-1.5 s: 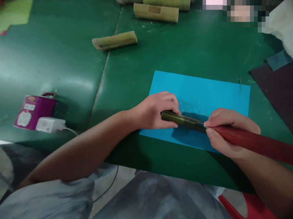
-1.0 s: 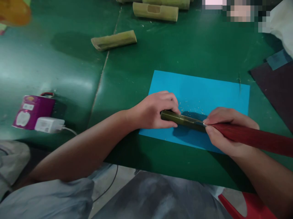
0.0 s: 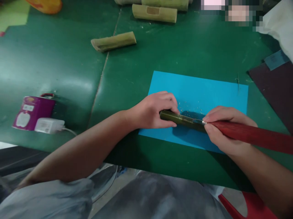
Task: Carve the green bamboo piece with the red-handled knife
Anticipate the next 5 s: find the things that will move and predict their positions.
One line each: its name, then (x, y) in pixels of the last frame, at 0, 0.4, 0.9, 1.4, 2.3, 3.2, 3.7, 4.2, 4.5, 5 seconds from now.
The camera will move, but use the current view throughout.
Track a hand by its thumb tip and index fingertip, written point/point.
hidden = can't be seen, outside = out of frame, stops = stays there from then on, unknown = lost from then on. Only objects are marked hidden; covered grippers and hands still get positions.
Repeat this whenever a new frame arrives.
red-handled carving knife: (245, 134) (243, 134) (243, 134) (243, 134) (244, 134) (243, 133) (231, 132) (232, 133) (230, 133) (239, 131)
right hand: (201, 123)/(205, 125) (201, 124)/(204, 126) (202, 124)/(205, 127) (200, 122)/(203, 126) (202, 122)/(203, 125) (199, 122)/(199, 124) (193, 125)/(194, 122) (196, 123)/(194, 119) (193, 123)/(197, 115) (199, 121)/(199, 117)

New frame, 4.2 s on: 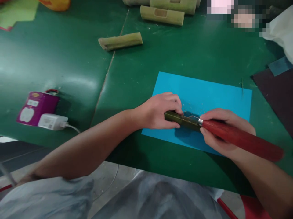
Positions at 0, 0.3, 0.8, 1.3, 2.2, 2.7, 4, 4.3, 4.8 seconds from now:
red-handled carving knife: (237, 136) (235, 136) (244, 135) (235, 139) (234, 143) (235, 141) (240, 147) (242, 150) (239, 140)
right hand: (199, 125)/(198, 121) (197, 125)/(202, 117) (203, 123)/(203, 119) (197, 124)/(197, 122) (194, 126)/(195, 124) (196, 126)/(196, 123) (197, 124)/(202, 126) (199, 124)/(203, 126) (196, 123)/(201, 122)

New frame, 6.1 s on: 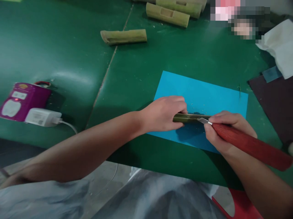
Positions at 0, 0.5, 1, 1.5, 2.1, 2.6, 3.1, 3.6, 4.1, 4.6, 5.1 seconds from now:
red-handled carving knife: (247, 143) (242, 143) (248, 141) (247, 142) (245, 140) (242, 138) (247, 142) (247, 139) (246, 141) (251, 142) (251, 141)
right hand: (202, 123)/(208, 125) (202, 121)/(207, 123) (205, 121)/(211, 123) (204, 121)/(209, 123) (201, 122)/(207, 123) (199, 123)/(204, 122) (204, 122)/(211, 123) (202, 122)/(209, 121) (203, 120)/(209, 122) (207, 121)/(214, 124) (206, 120)/(212, 124)

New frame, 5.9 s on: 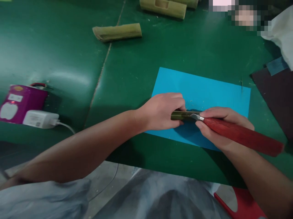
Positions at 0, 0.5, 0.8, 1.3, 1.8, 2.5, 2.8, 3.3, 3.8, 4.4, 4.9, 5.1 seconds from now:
red-handled carving knife: (238, 133) (236, 133) (245, 139) (252, 143) (253, 137) (253, 134) (254, 132) (258, 134) (257, 130) (242, 127) (244, 125) (237, 127)
left hand: (178, 119)/(179, 115) (178, 119)/(179, 115) (178, 118)/(179, 115) (178, 119)/(179, 115) (178, 120)/(180, 115) (178, 119)/(179, 115) (178, 120)/(179, 115) (179, 116)/(180, 111) (183, 115)/(190, 109) (183, 114)/(198, 106) (185, 114)/(185, 107) (183, 116)/(183, 110)
right hand: (195, 119)/(199, 117) (194, 118)/(198, 118) (200, 118)/(205, 118) (205, 119)/(212, 122) (206, 118)/(210, 119) (206, 120)/(213, 119) (207, 118)/(214, 118) (211, 118)/(221, 116) (211, 119)/(219, 111) (204, 120)/(206, 113) (205, 117)/(208, 111) (199, 122)/(202, 114)

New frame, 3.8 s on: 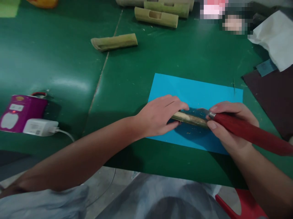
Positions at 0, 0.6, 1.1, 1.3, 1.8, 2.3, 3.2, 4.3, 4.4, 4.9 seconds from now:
dark green bamboo piece: (189, 119) (188, 119) (185, 117) (184, 118) (184, 117) stops
red-handled carving knife: (246, 131) (234, 128) (235, 126) (229, 128) (226, 125) (226, 127) (234, 132) (224, 126) (224, 126) (235, 129)
left hand: (179, 118)/(186, 111) (179, 117)/(193, 109) (180, 117)/(180, 109) (179, 118)/(179, 113) (179, 119)/(179, 113) (179, 118)/(180, 113) (180, 117)/(183, 112) stops
right hand: (204, 121)/(211, 113) (198, 122)/(200, 116) (199, 119)/(202, 113) (194, 124)/(196, 117) (192, 123)/(193, 116) (192, 124)/(193, 118) (198, 121)/(201, 123) (192, 122)/(191, 118) (192, 122)/(191, 119) (199, 120)/(201, 123)

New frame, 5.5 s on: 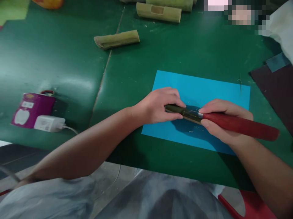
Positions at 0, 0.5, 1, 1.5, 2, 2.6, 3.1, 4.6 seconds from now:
red-handled carving knife: (235, 123) (229, 122) (235, 127) (245, 133) (243, 129) (230, 125) (229, 122) (241, 129)
right hand: (199, 119)/(200, 116) (195, 119)/(195, 115) (199, 118)/(201, 119) (205, 120)/(208, 122) (204, 118)/(205, 117) (196, 122)/(197, 117) (196, 120)/(197, 115) (199, 114)/(201, 112)

